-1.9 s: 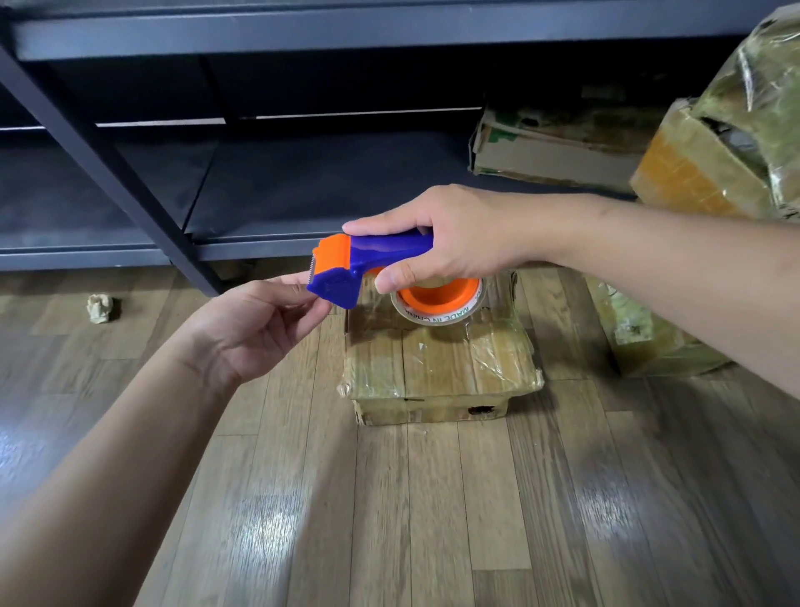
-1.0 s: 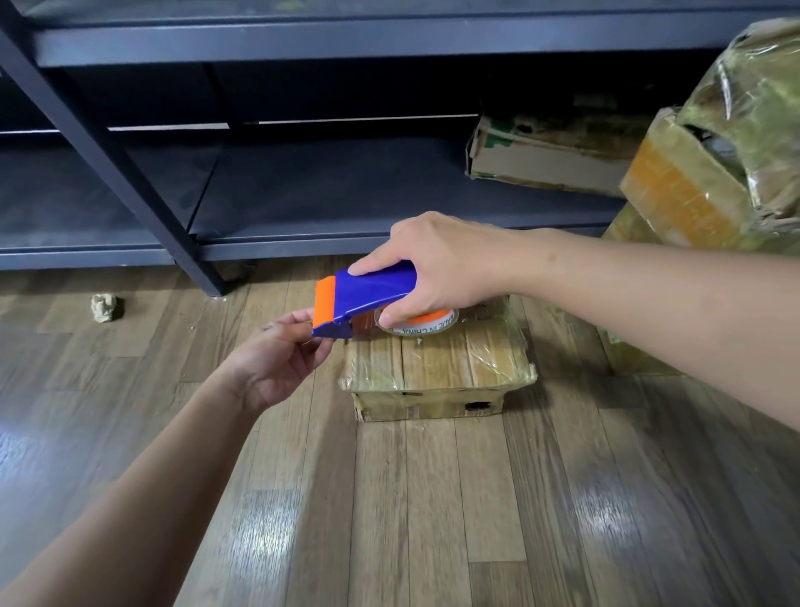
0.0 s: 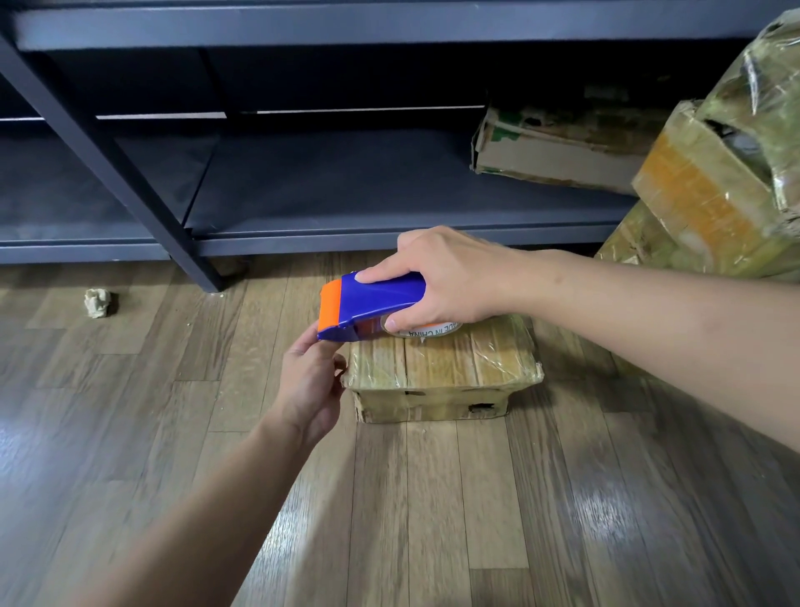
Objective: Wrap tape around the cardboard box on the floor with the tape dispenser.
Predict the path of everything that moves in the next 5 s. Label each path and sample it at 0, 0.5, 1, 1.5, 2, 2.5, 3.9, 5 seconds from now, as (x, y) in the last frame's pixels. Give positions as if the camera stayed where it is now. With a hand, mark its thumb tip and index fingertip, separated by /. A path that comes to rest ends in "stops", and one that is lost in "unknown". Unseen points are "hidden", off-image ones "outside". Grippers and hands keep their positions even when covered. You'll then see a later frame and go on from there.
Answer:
blue and orange tape dispenser: (386, 300) (388, 302) (385, 291) (347, 302) (369, 308) (401, 305) (391, 304) (391, 314)
small taped cardboard box: (440, 357) (440, 357) (438, 355) (406, 364) stops
left hand: (350, 338)/(355, 320) (360, 352)/(368, 364) (371, 331)/(376, 342) (357, 334)/(346, 332) (361, 345)/(348, 357) (359, 343)/(328, 332) (321, 306)/(327, 339) (320, 317)/(341, 337)
right hand: (380, 318)/(353, 270) (383, 317)/(354, 270) (376, 307)/(358, 253) (338, 325)/(326, 281) (387, 322)/(340, 281) (418, 331)/(378, 274) (395, 321)/(367, 277) (407, 340)/(370, 288)

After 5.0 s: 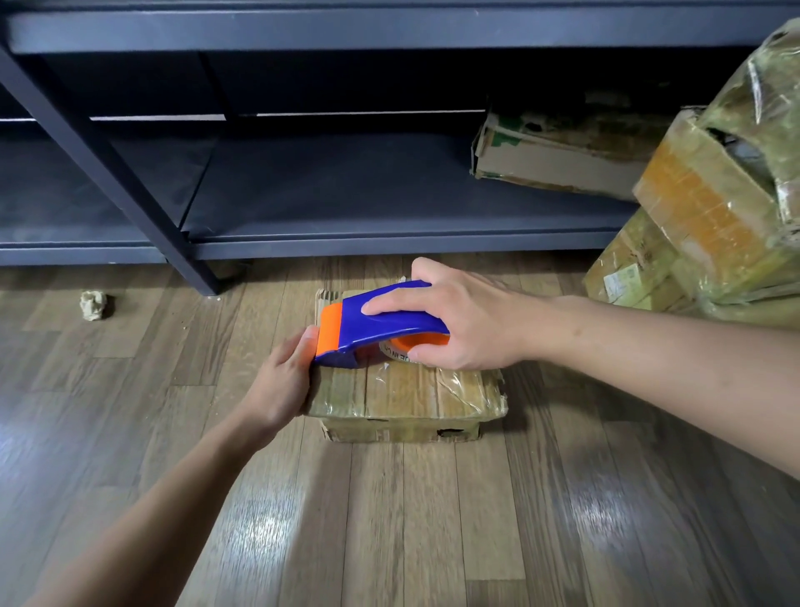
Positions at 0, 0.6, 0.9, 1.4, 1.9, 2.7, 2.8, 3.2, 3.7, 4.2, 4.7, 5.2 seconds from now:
blue and orange tape dispenser: (388, 323) (395, 322) (406, 326) (402, 321) (421, 318) (388, 308) (385, 308) (364, 310) (406, 301) (416, 300) (457, 305) (453, 309)
small taped cardboard box: (405, 377) (408, 376) (415, 376) (415, 377) (415, 376) (388, 373) (380, 371) (365, 366) (365, 357) (366, 361) (365, 356) (361, 353)
left hand: (316, 324)/(338, 344) (308, 318)/(318, 332) (315, 329)/(308, 341) (331, 307)/(343, 360) (326, 320)/(321, 322) (302, 353)/(297, 336) (286, 359)/(282, 335) (290, 307)/(281, 329) (290, 307)/(292, 328) (315, 291)/(271, 294) (335, 305)/(298, 262) (417, 426)/(390, 303)
right hand: (404, 350)/(367, 296) (413, 360)/(367, 299) (424, 361)/(382, 302) (404, 343)/(375, 299) (443, 338)/(398, 292) (425, 317)/(380, 281) (426, 315)/(383, 277) (403, 319)/(356, 287) (436, 311)/(401, 272) (441, 304)/(408, 270) (491, 312)/(448, 282) (493, 321)/(449, 287)

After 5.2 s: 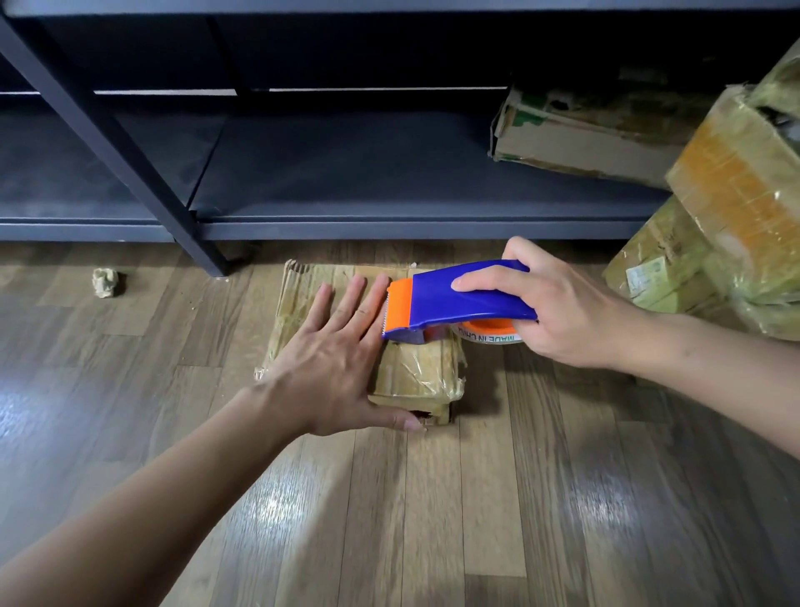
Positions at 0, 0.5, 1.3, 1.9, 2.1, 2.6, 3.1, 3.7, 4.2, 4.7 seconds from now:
blue and orange tape dispenser: (462, 299) (494, 294) (495, 309) (499, 328) (487, 325) (469, 339) (481, 278) (364, 303) (359, 304) (369, 297)
small taped cardboard box: (365, 342) (355, 338) (348, 341) (341, 340) (335, 338) (339, 348) (373, 326) (392, 365) stops
left hand: (419, 419)/(396, 291) (399, 389)/(371, 280) (461, 371)/(404, 281) (445, 369)/(395, 280) (437, 364)/(396, 276) (431, 284)/(400, 295) (430, 212)/(393, 249) (313, 261)/(324, 289) (369, 374)/(305, 260) (352, 347)/(306, 265)
right hand: (504, 313)/(459, 276) (540, 308)/(491, 269) (530, 328)/(503, 285) (536, 355)/(513, 309) (521, 348)/(495, 303) (506, 362)/(480, 313) (533, 292)/(494, 240) (386, 289)/(331, 261) (382, 301)/(328, 267) (388, 309)/(337, 258)

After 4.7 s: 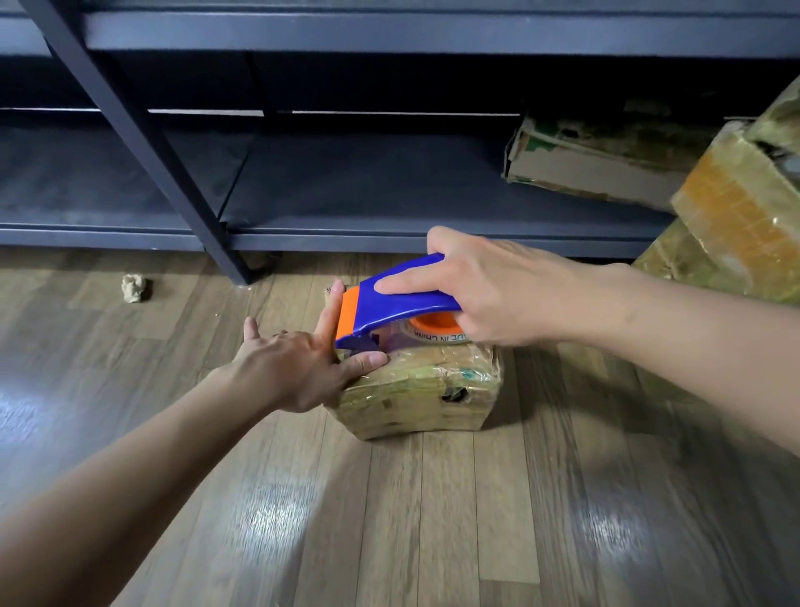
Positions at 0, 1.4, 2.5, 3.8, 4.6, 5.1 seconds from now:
blue and orange tape dispenser: (402, 304) (427, 313) (433, 293) (441, 298) (490, 271) (494, 293)
small taped cardboard box: (414, 369) (420, 371) (416, 364) (355, 341) stops
left hand: (382, 351)/(339, 275) (358, 330)/(343, 354) (375, 342)/(358, 345) (310, 310)/(277, 256) (385, 375)/(372, 284) (472, 325)/(412, 264)
right hand: (420, 316)/(374, 268) (450, 318)/(398, 276) (448, 281)/(396, 275) (475, 308)/(429, 274) (522, 277)/(470, 244) (509, 304)/(484, 259)

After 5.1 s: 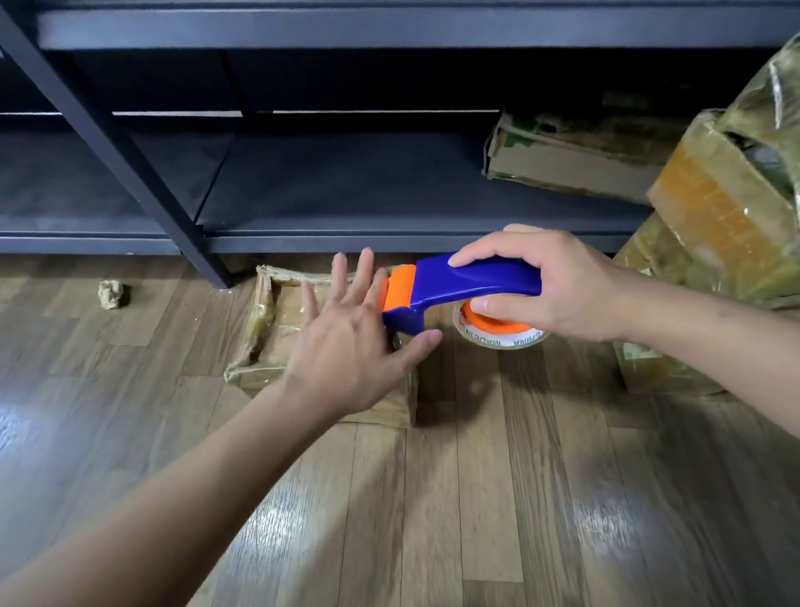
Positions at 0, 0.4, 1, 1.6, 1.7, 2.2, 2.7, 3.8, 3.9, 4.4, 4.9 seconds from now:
blue and orange tape dispenser: (462, 290) (455, 265) (476, 324) (465, 324) (463, 325) (479, 339) (467, 305) (383, 342) (382, 343) (384, 340) (389, 340)
small taped cardboard box: (328, 349) (326, 348) (328, 348) (324, 347) (324, 346) (328, 345) (386, 356) (423, 386) (419, 389) stops
left hand: (442, 324)/(386, 263) (415, 318)/(395, 268) (429, 368)/(383, 266) (423, 353)/(418, 252) (418, 352)/(413, 274) (415, 356)/(414, 289) (396, 385)/(410, 256) (367, 413)/(350, 298) (369, 407)/(349, 295) (373, 399)/(355, 302) (375, 400)/(365, 324)
right hand: (477, 302)/(452, 256) (461, 281)/(446, 234) (502, 351)/(484, 299) (490, 351)/(466, 287) (490, 352)/(466, 287) (495, 375)/(482, 306) (493, 329)/(471, 258) (401, 347)/(368, 299) (399, 351)/(379, 306) (415, 354)/(367, 316) (414, 350)/(371, 315)

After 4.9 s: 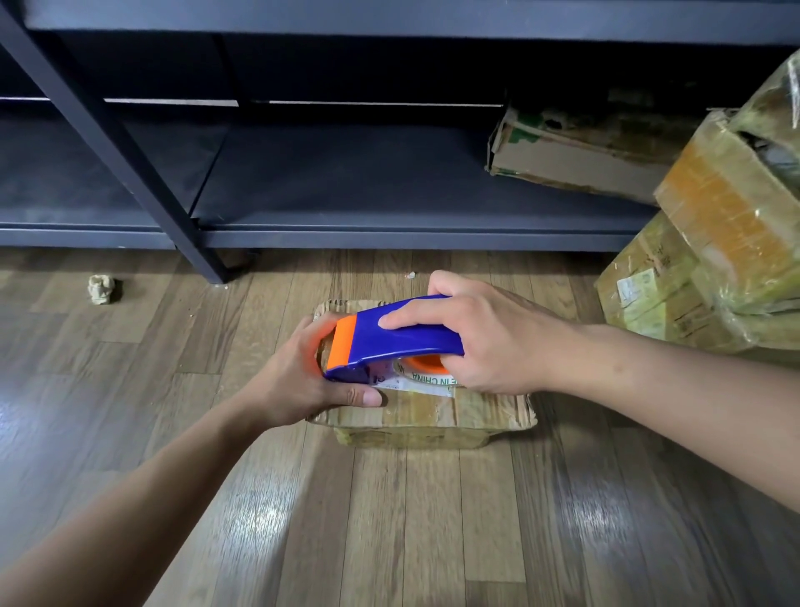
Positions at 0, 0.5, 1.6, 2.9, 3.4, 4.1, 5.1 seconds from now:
blue and orange tape dispenser: (396, 340) (457, 344) (477, 330) (496, 321) (448, 307) (485, 303) (516, 313)
small taped cardboard box: (420, 389) (421, 381) (402, 369) (372, 352) (340, 341) (326, 338) (313, 336)
left hand: (381, 402)/(370, 324) (373, 394)/(364, 308) (388, 412)/(344, 320) (421, 409)/(401, 311) (406, 392)/(375, 308) (391, 388)/(357, 300) (419, 360)/(390, 283)
right hand: (422, 351)/(378, 315) (487, 364)/(440, 319) (503, 342)/(461, 300) (502, 356)/(474, 297) (448, 326)/(425, 281) (507, 315)/(467, 275) (538, 331)/(499, 285)

